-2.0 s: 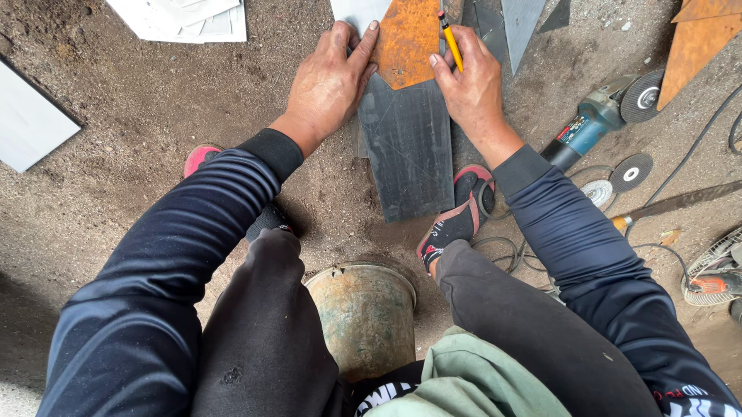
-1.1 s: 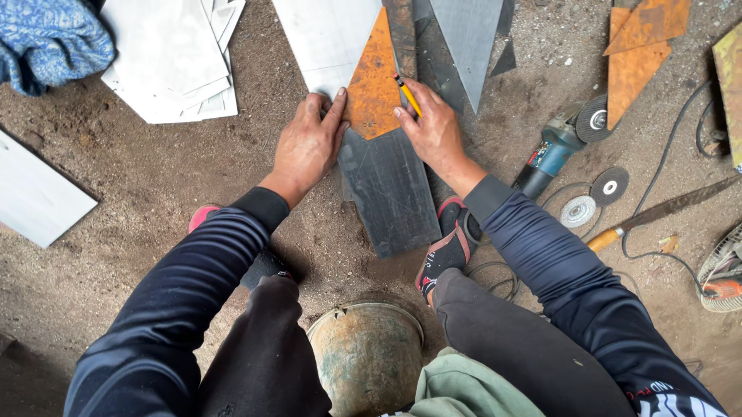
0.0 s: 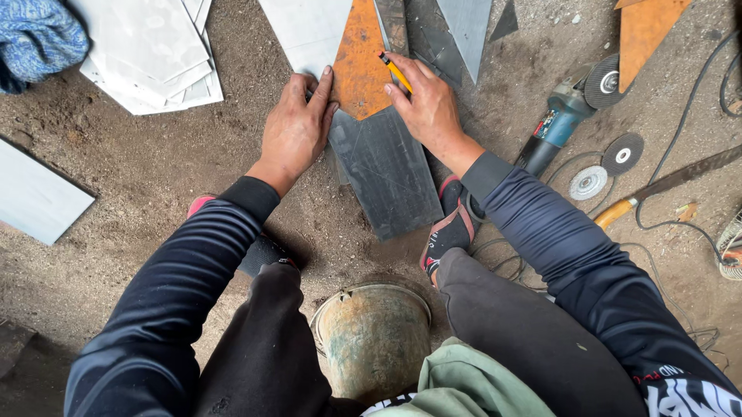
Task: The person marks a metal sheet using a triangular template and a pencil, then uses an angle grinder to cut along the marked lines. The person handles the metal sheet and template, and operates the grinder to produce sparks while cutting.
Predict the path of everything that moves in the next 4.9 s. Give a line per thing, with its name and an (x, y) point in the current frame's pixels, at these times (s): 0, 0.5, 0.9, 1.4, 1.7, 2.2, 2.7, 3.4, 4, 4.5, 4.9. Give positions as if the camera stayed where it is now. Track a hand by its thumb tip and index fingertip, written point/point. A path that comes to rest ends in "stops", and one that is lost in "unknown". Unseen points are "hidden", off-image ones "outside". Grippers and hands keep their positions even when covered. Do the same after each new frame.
left hand: (336, 107)/(328, 71) (336, 106)/(328, 69) (336, 104)/(327, 67) (336, 102)/(328, 64) (336, 103)/(327, 65) (336, 103)/(329, 66) (338, 103)/(330, 64) (338, 100)/(330, 61) (339, 100)/(331, 60) (340, 99)/(330, 61) (323, 70)/(317, 37)

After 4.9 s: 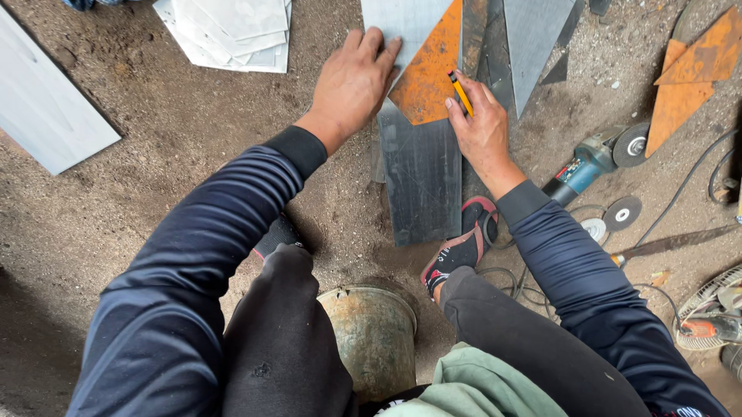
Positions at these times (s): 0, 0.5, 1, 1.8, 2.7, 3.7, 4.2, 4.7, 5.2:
orange triangular template: (429, 75) (438, 76) (442, 73) (437, 73) (437, 77) (440, 84) stops
yellow pencil: (461, 95) (459, 94) (545, 48) (502, 27) (485, 134) (463, 150) (445, 170) (425, 175) (447, 166)
left hand: (394, 73)/(397, 42) (420, 85)/(438, 40) (415, 83)/(433, 38) (410, 80)/(429, 39) (414, 78)/(424, 49) (411, 89)/(412, 79) (415, 87)/(417, 82) stops
right hand: (450, 100)/(457, 73) (448, 102)/(457, 75) (557, 27)/(524, 34) (495, 14)/(485, 11) (472, 122)/(477, 128) (454, 146)/(455, 146) (437, 168)/(444, 162) (413, 172)/(417, 163) (438, 164)/(443, 162)

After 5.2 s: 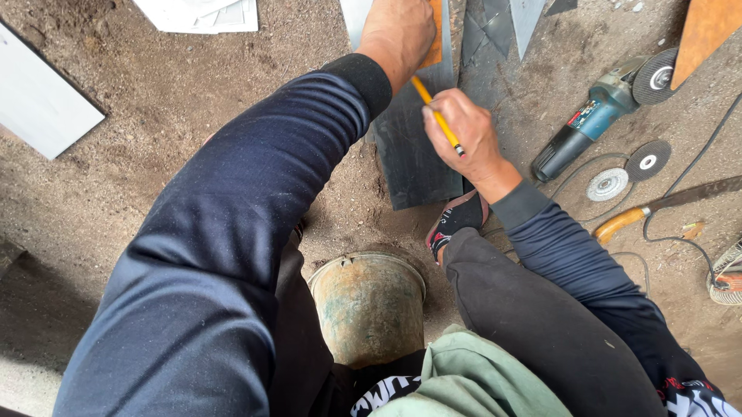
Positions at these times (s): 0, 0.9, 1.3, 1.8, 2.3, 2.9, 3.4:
orange triangular template: (437, 25) outside (389, 8) (384, 25) outside (410, 35) (395, 60)
yellow pencil: (437, 115) (401, 154) outside outside outside (545, 87) (524, 74)
left hand: (408, 36)/(410, 31) (417, 28)/(416, 9) (397, 30)/(392, 41) (411, 52)/(406, 47) (413, 28)/(407, 18) (396, 86)/(394, 41) (347, 64)/(337, 63)
right hand: (427, 113)/(433, 111) (397, 153)/(397, 139) outside outside outside (535, 81)/(537, 86) (535, 82)/(527, 90)

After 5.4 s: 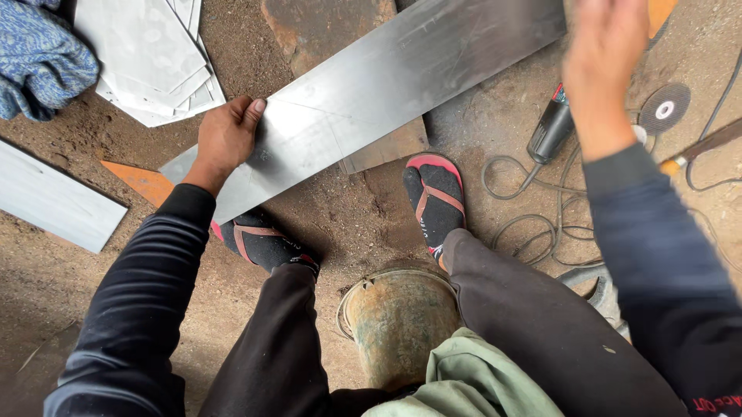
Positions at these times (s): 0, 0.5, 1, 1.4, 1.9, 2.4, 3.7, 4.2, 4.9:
long shiny metal sheet: (359, 102) (361, 96) (361, 101) (367, 98) (369, 104) (372, 102) (372, 102) (370, 100) (380, 122)
blue angle grinder: (558, 107) (590, 80) (599, 107) (589, 124) (520, 172) (527, 190) (626, 155) (515, 130) (447, 136)
left hand: (264, 101)/(252, 122) (262, 97)/(254, 108) (291, 80)/(279, 87) (293, 125)/(289, 128) (316, 150)/(315, 159) (309, 167)/(303, 173) (562, 219)/(535, 191) (336, 121)/(308, 135) (350, 133)/(330, 146)
right hand: (610, 25)/(612, 24) (558, 82)/(578, 82) (584, 108)/(577, 97) (577, 136)/(554, 119) (581, 148)/(499, 161) (603, 136)/(511, 155) (642, 134)/(558, 138) (537, 93)/(499, 117) (491, 99)/(492, 122)

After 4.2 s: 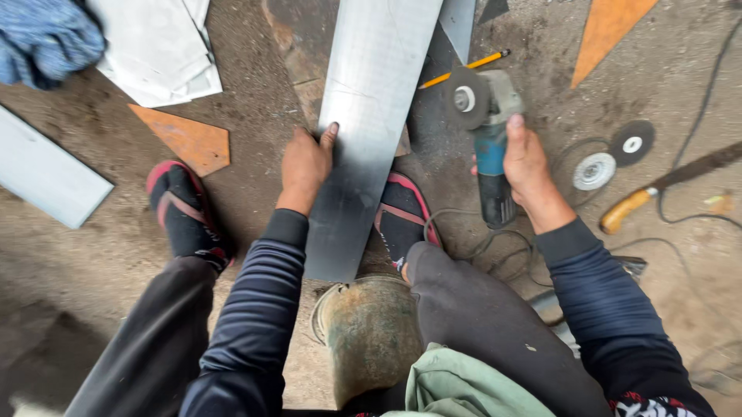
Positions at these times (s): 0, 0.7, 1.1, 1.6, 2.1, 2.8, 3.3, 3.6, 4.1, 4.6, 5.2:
long shiny metal sheet: (368, 110) (374, 131) (372, 133) (373, 132) (376, 125) stops
blue angle grinder: (490, 139) (470, 138) (468, 138) (471, 137) (474, 135) (472, 129) (473, 126) (475, 126) (471, 124) (470, 119) (469, 114)
left hand: (333, 125)/(306, 137) (345, 138)/(325, 149) (345, 138)/(328, 152) (345, 139)/(328, 151) (344, 134)/(326, 147) stops
right hand: (518, 114)/(485, 135) (477, 116)/(479, 140) (474, 116)/(476, 140) (476, 115)/(478, 137) (479, 112)/(484, 137) (477, 105)/(478, 129) (480, 104)/(479, 129) (480, 100)/(486, 122) (474, 95)/(475, 118) (473, 90)/(472, 118) (472, 85)/(472, 114)

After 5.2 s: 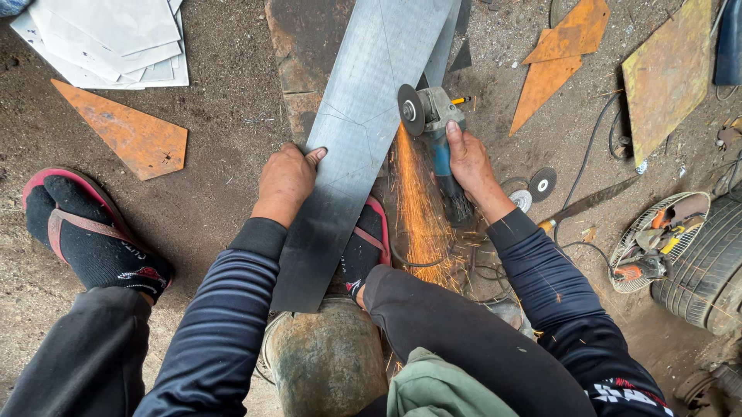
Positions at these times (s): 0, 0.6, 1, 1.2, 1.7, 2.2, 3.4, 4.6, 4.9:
blue angle grinder: (443, 147) (441, 146) (441, 144) (441, 143) (441, 141) (440, 139) (439, 132) (437, 121) (437, 122)
right hand: (452, 123)/(441, 147) (451, 120)/(442, 145) (451, 118)/(444, 145) (451, 118)/(442, 143) (448, 115)/(446, 143) (450, 113)/(441, 137) (449, 106)/(442, 132) (449, 94)/(441, 122) (450, 96)/(441, 125)

